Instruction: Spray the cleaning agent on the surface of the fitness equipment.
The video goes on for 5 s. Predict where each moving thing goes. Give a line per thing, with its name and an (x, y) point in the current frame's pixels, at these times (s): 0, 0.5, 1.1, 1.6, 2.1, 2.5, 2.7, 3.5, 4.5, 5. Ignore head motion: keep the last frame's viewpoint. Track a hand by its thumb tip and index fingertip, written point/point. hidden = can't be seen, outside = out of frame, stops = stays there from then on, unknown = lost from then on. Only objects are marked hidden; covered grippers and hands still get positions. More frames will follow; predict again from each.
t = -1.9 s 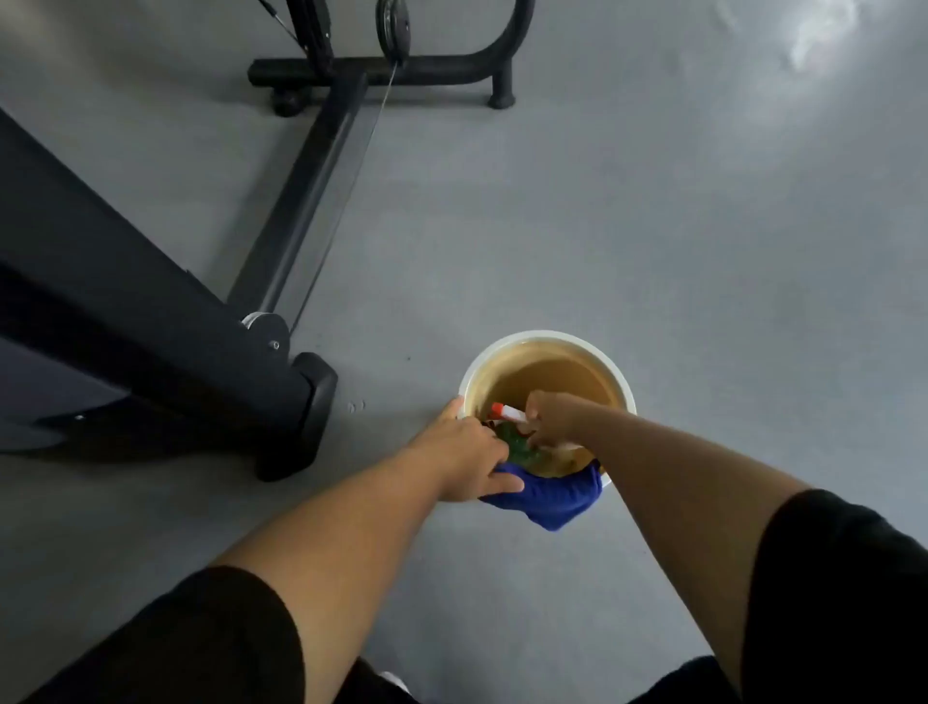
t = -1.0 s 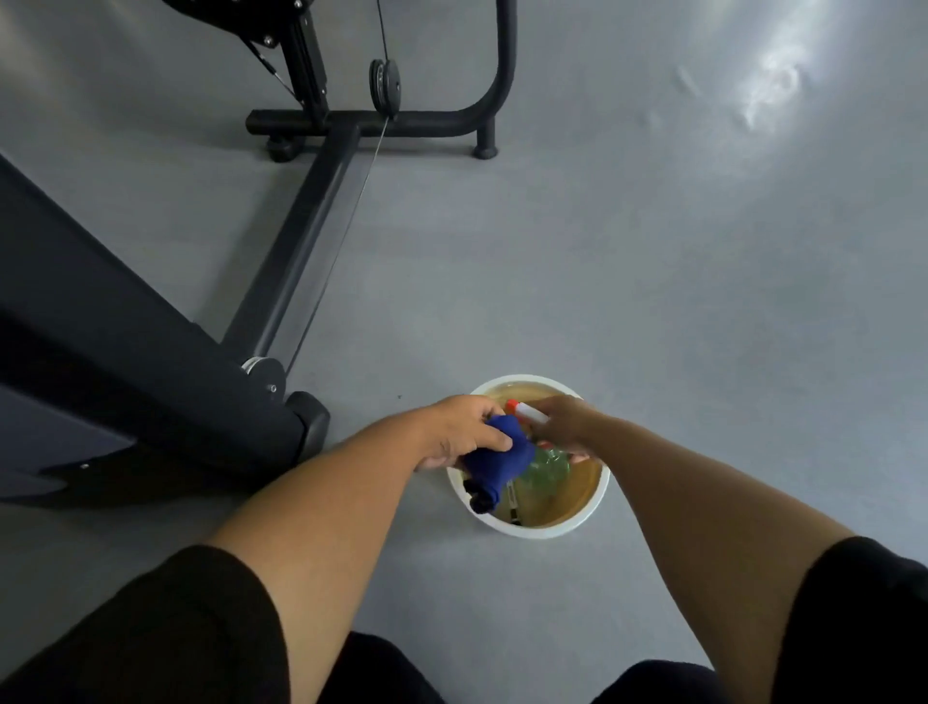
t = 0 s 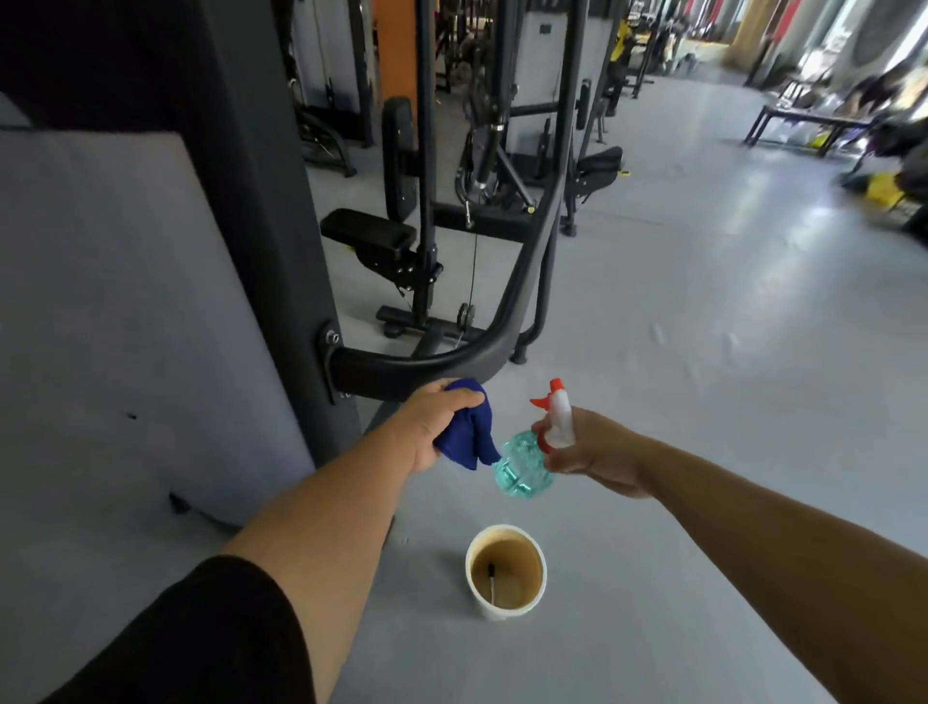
green spray bottle: (532, 450) (223, 490) outside outside outside outside outside outside outside outside
blue towel: (467, 428) (76, 447) outside outside outside outside outside outside outside outside
left hand: (479, 400)/(478, 396) (59, 391)/(81, 386) outside outside outside outside outside outside outside outside
right hand: (544, 472)/(534, 435) (245, 494)/(241, 446) outside outside outside outside outside outside outside outside

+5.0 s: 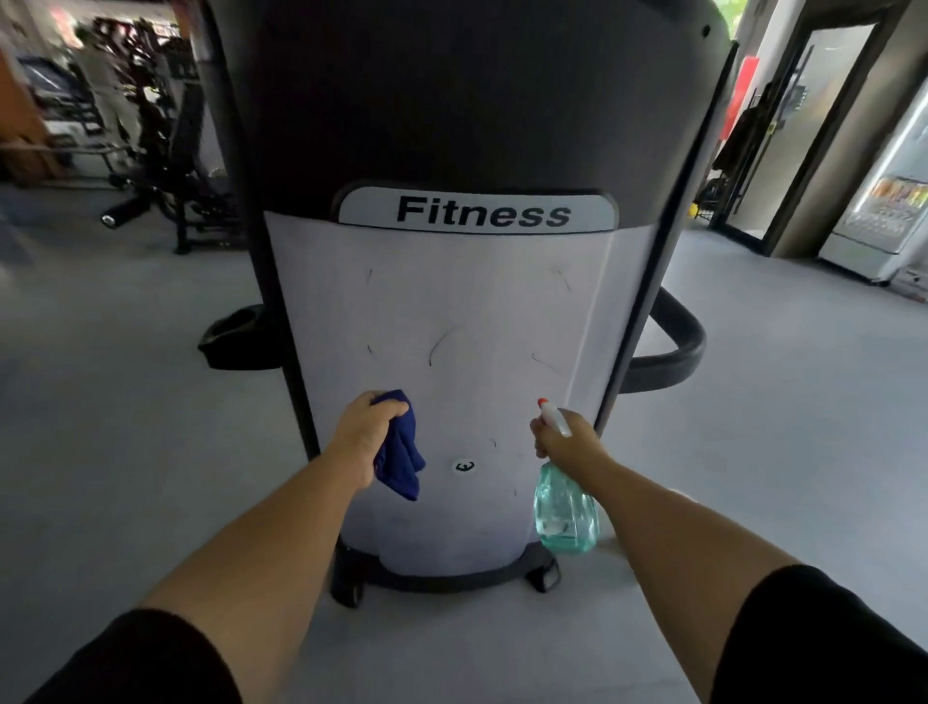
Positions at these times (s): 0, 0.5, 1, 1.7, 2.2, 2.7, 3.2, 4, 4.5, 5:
green spray bottle: (564, 495) (412, 505) (348, 546) (356, 534) (368, 518) (431, 522) (531, 512) (567, 536) (567, 551) (548, 594)
blue towel: (397, 446) (279, 494) (238, 537) (263, 526) (318, 521) (381, 514) (454, 468) (483, 510) (503, 529) (481, 557)
left hand: (404, 406)/(401, 404) (284, 452)/(281, 448) (245, 494)/(243, 489) (272, 490)/(270, 483) (318, 496)/(320, 493) (385, 487)/(384, 481) (464, 444)/(463, 441) (495, 487)/(497, 482) (514, 504)/(517, 499) (491, 531)/(492, 528)
right hand: (537, 417)/(530, 428) (379, 433)/(388, 450) (321, 476)/(326, 490) (335, 473)/(335, 481) (348, 466)/(350, 477) (418, 475)/(420, 478) (523, 455)/(519, 464) (564, 485)/(566, 499) (566, 500)/(566, 511) (547, 542)/(545, 554)

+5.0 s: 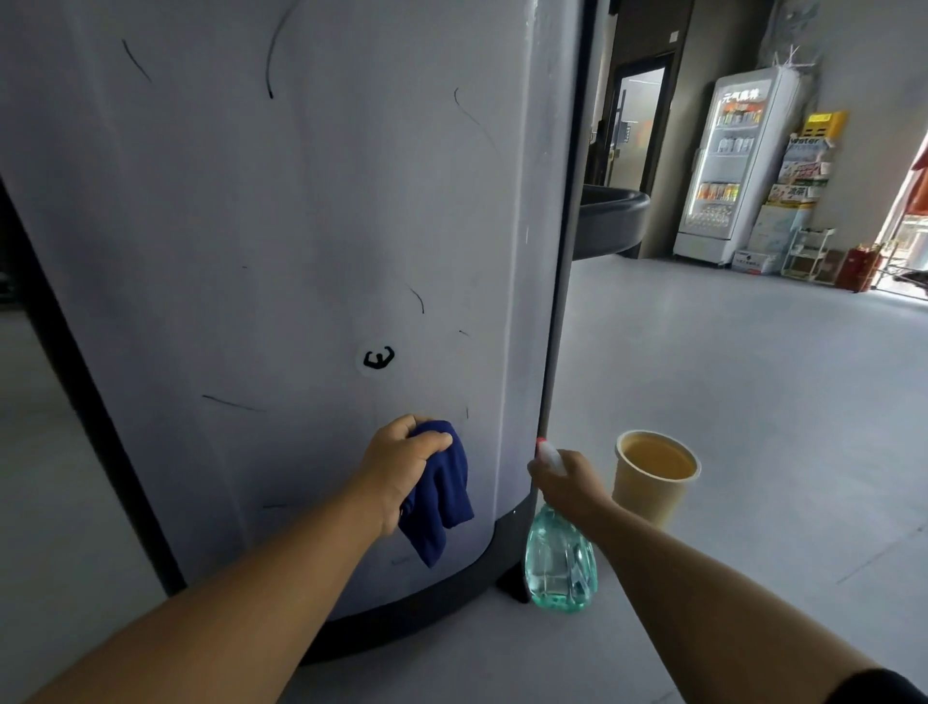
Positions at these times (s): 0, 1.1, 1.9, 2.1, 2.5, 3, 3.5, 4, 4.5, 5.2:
green spray bottle: (558, 543) (459, 541) (357, 508) (297, 531) (210, 556) (197, 653) (275, 636) (364, 659) outside (87, 505)
blue towel: (436, 491) (344, 542) (250, 535) (201, 565) (93, 628) (29, 703) (104, 695) (188, 673) (178, 690) outside
left hand: (445, 438)/(446, 435) (351, 497)/(356, 491) (258, 474)/(256, 481) (205, 502)/(205, 500) (94, 563)/(98, 555) (26, 628)/(28, 628) (108, 626)/(110, 623) (189, 609)/(190, 602) (181, 628)/(181, 622) outside
right hand: (535, 463)/(538, 482) (445, 451)/(450, 477) (320, 413)/(329, 439) (261, 435)/(277, 465) (166, 454)/(184, 486) (154, 560)/(169, 571) (260, 544)/(273, 560) (346, 572)/(352, 588) (297, 643)/(307, 660) (36, 425)/(42, 418)

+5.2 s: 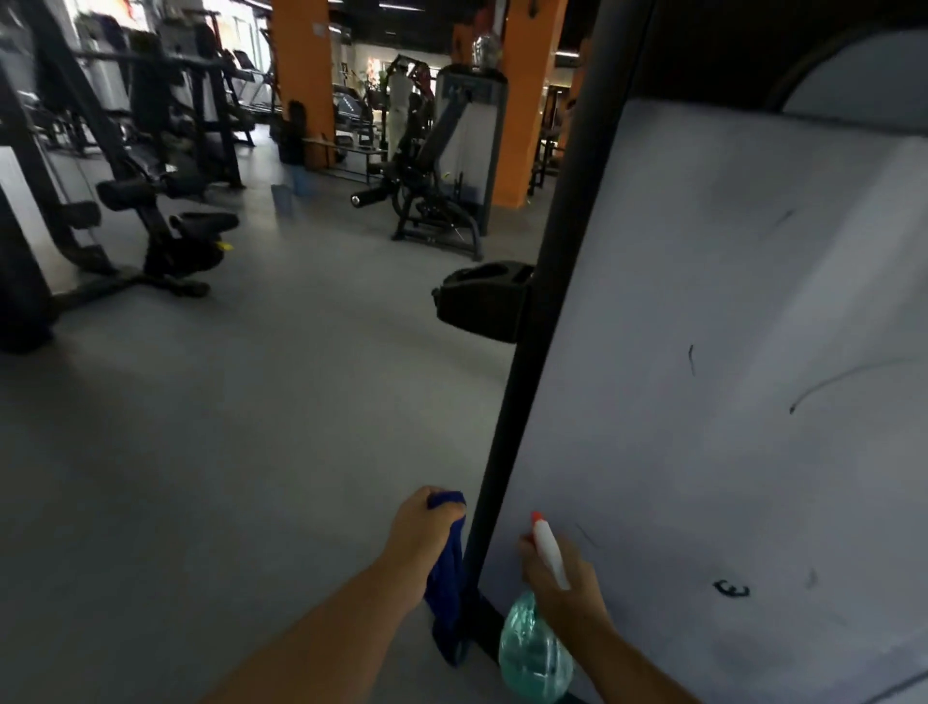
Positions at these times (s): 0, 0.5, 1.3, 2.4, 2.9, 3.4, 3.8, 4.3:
green spray bottle: (535, 630) (429, 330) (375, 119) (595, 133) (710, 155) (769, 168) (720, 191) (689, 208)
blue towel: (447, 566) (326, 246) (324, 88) (599, 110) (721, 134) (825, 187) (795, 206) (762, 202)
left hand: (457, 508)/(457, 511) (336, 179)/(329, 177) (336, 53)/(331, 52) (621, 84)/(626, 86) (751, 111)/(759, 104) (863, 168)/(862, 172) (843, 189)/(830, 186) (810, 177)/(807, 175)
right hand: (520, 547)/(521, 537) (409, 229)/(411, 253) (391, 61)/(387, 59) (636, 90)/(638, 98) (772, 109)/(775, 110) (841, 126)/(852, 118) (773, 158)/(778, 152) (731, 181)/(738, 174)

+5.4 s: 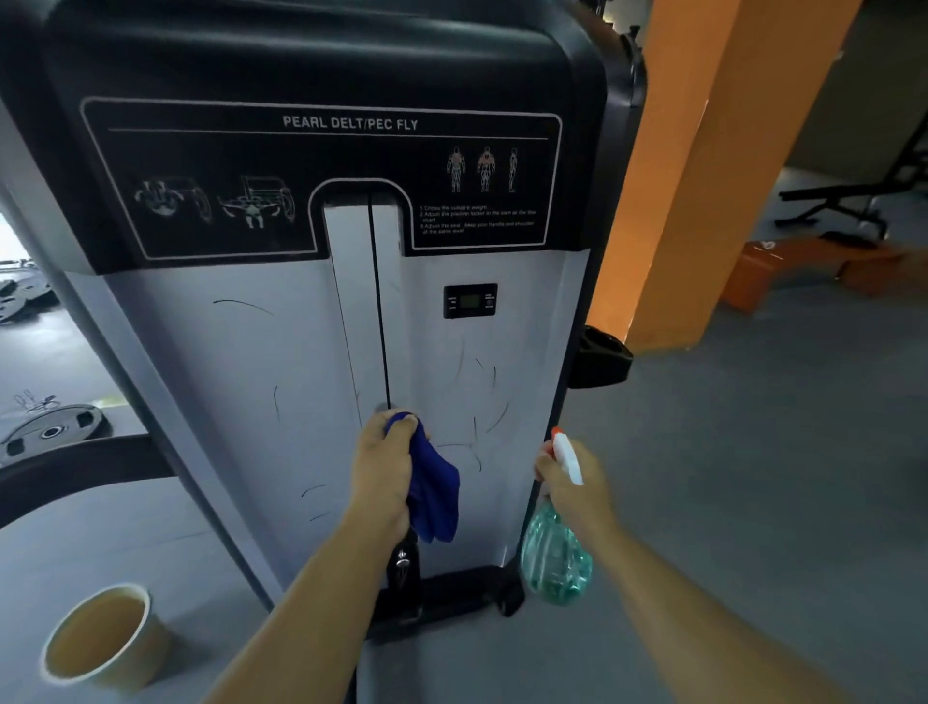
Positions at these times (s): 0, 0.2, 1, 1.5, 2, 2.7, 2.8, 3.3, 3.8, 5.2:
green spray bottle: (555, 537) (549, 562) (532, 610) (490, 576) (512, 649) (529, 675) (521, 676) outside (464, 649) (231, 520)
blue towel: (432, 482) (429, 490) (399, 506) (378, 501) (380, 521) (386, 534) (385, 536) (376, 542) (360, 541) (123, 533)
left hand: (407, 421)/(419, 423) (404, 431)/(416, 434) (376, 450)/(386, 449) (352, 445)/(361, 441) (355, 462)/(364, 458) (362, 475)/(372, 473) (363, 478)/(372, 476) (357, 485)/(366, 483) (336, 491)/(345, 489) (58, 483)/(72, 471)
right hand: (539, 453)/(542, 466) (541, 479)/(545, 500) (505, 524)/(507, 545) (476, 496)/(476, 512) (486, 559)/(487, 576) (504, 586)/(509, 603) (499, 588)/(504, 600) (482, 628)/(485, 640) (425, 587)/(431, 590) (170, 451)/(173, 450)

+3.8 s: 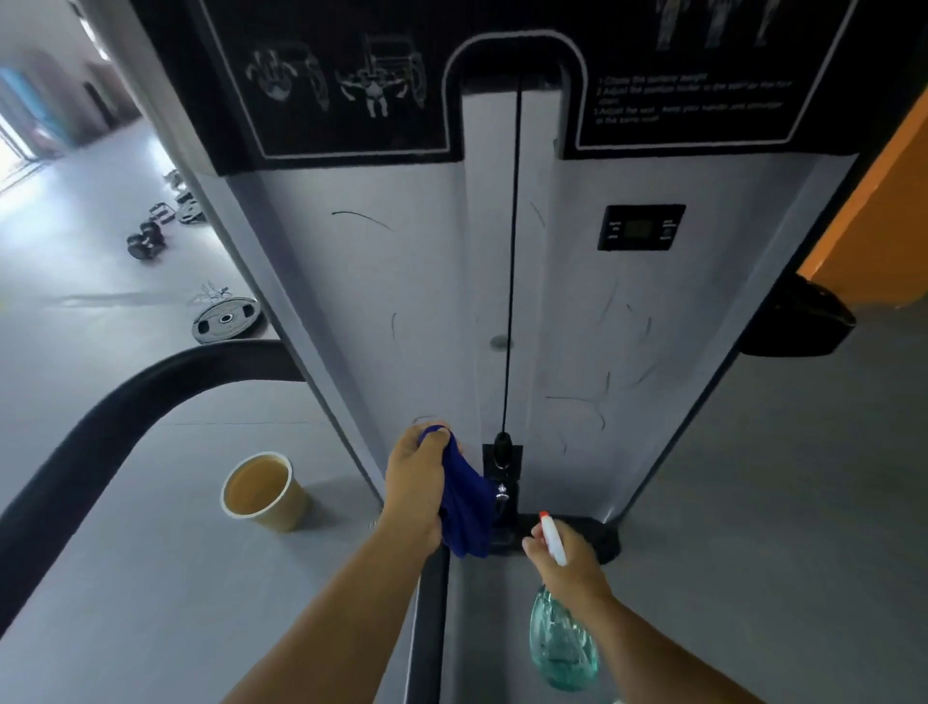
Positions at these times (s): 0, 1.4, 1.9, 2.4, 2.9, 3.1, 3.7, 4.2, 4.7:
green spray bottle: (563, 620) (339, 455) (404, 500) (407, 530) (435, 538) (423, 551) (449, 572) (421, 599) (467, 600)
blue towel: (465, 498) (240, 456) (269, 500) (264, 514) (298, 510) (303, 518) (313, 540) (313, 549) (337, 547)
left hand: (444, 439)/(454, 439) (183, 399)/(195, 388) (215, 447)/(230, 440) (223, 460)/(232, 452) (268, 464)/(274, 458) (276, 474)/(277, 467) (286, 497)/(287, 490) (283, 506)/(286, 496) (309, 505)/(311, 496)
right hand: (526, 544)/(532, 549) (283, 375)/(287, 374) (382, 409)/(385, 421) (363, 458)/(363, 474) (401, 467)/(410, 465) (381, 494)/(382, 493) (414, 507)/(419, 511) (373, 540)/(378, 545) (427, 536)/(434, 536)

